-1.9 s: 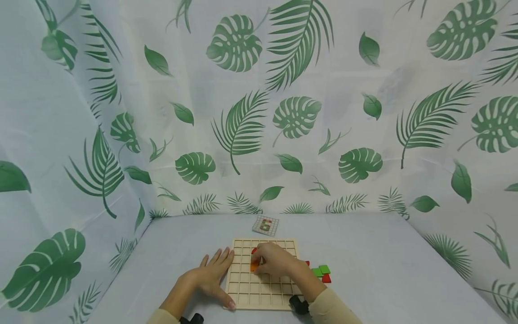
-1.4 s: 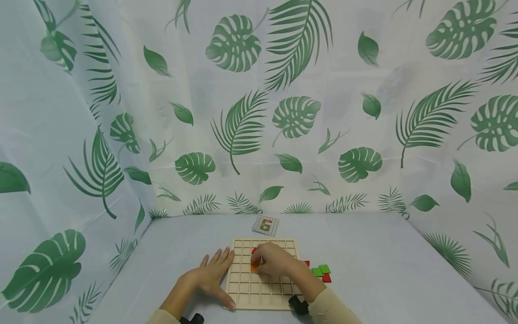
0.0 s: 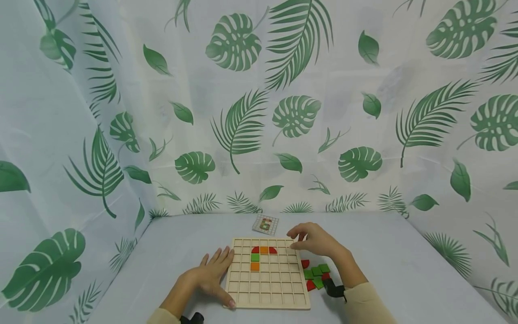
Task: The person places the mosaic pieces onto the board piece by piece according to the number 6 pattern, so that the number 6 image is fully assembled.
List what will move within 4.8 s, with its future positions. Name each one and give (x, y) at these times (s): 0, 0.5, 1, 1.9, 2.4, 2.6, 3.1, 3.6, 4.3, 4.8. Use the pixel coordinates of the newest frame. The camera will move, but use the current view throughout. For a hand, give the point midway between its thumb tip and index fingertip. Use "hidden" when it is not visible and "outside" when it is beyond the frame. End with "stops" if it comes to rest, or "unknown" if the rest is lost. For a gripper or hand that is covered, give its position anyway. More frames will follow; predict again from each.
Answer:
green square tile: (316, 271) (316, 271) (317, 271) (313, 259) (313, 259) (312, 257) (305, 242) (294, 240) (275, 243) (267, 247)
right hand: (297, 241) (309, 247) (321, 263) (322, 259) (322, 259) (321, 257) (313, 242) (301, 242) (281, 244) (273, 248)

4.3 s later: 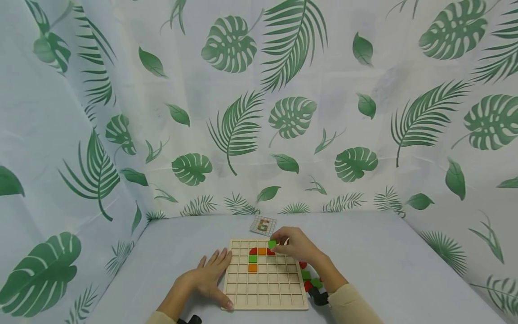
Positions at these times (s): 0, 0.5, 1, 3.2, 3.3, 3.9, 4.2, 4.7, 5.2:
green square tile: (273, 244) (264, 248) (260, 256) (262, 268) stops
right hand: (279, 245) (271, 249) (267, 254) (269, 268) (269, 268) (269, 263) (273, 256) (286, 245) (297, 244)

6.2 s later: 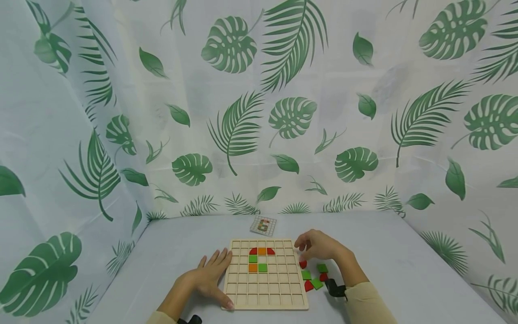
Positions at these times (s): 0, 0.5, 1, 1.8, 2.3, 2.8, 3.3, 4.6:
red quarter-circle tile: (303, 264) (303, 264) (303, 262) (305, 258) (303, 257) (298, 248) (291, 244) (275, 255)
right hand: (305, 254) (309, 261) (311, 263) (313, 259) (311, 257) (305, 246) (297, 240) (283, 252)

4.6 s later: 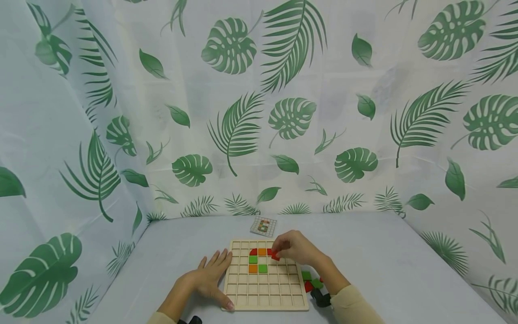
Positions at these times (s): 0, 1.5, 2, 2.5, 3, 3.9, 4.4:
red quarter-circle tile: (275, 256) (271, 269) stops
green square tile: (307, 275) (307, 275) (307, 275) (307, 275) (307, 275) (305, 270) (303, 261)
right hand: (283, 252) (278, 267) (279, 267) (296, 251) (312, 264) (314, 269) (312, 261)

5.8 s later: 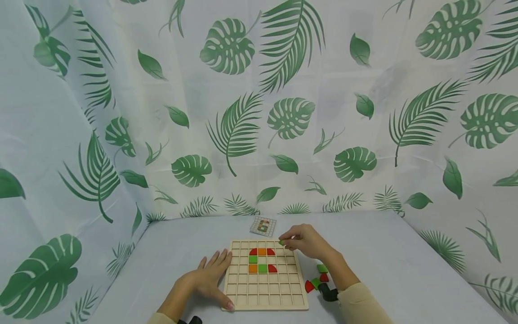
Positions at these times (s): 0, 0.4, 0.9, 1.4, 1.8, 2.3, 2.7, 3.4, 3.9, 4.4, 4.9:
green square tile: (282, 242) (274, 248) (267, 254) (260, 260) (256, 266) (254, 274) stops
right hand: (290, 241) (282, 249) (275, 255) (269, 260) (265, 268) (264, 274) (265, 277) (262, 280) (261, 280) (261, 280) (263, 272)

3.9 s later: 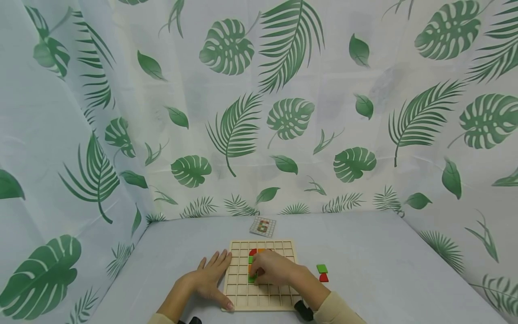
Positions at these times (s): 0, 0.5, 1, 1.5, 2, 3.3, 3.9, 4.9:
green square tile: (321, 268) (321, 268) (321, 268) (321, 268) (321, 268) (321, 268) (316, 261) (308, 256)
right hand: (260, 281) (261, 280) (262, 272) (288, 250) (307, 248) (327, 265) (324, 261) (316, 258)

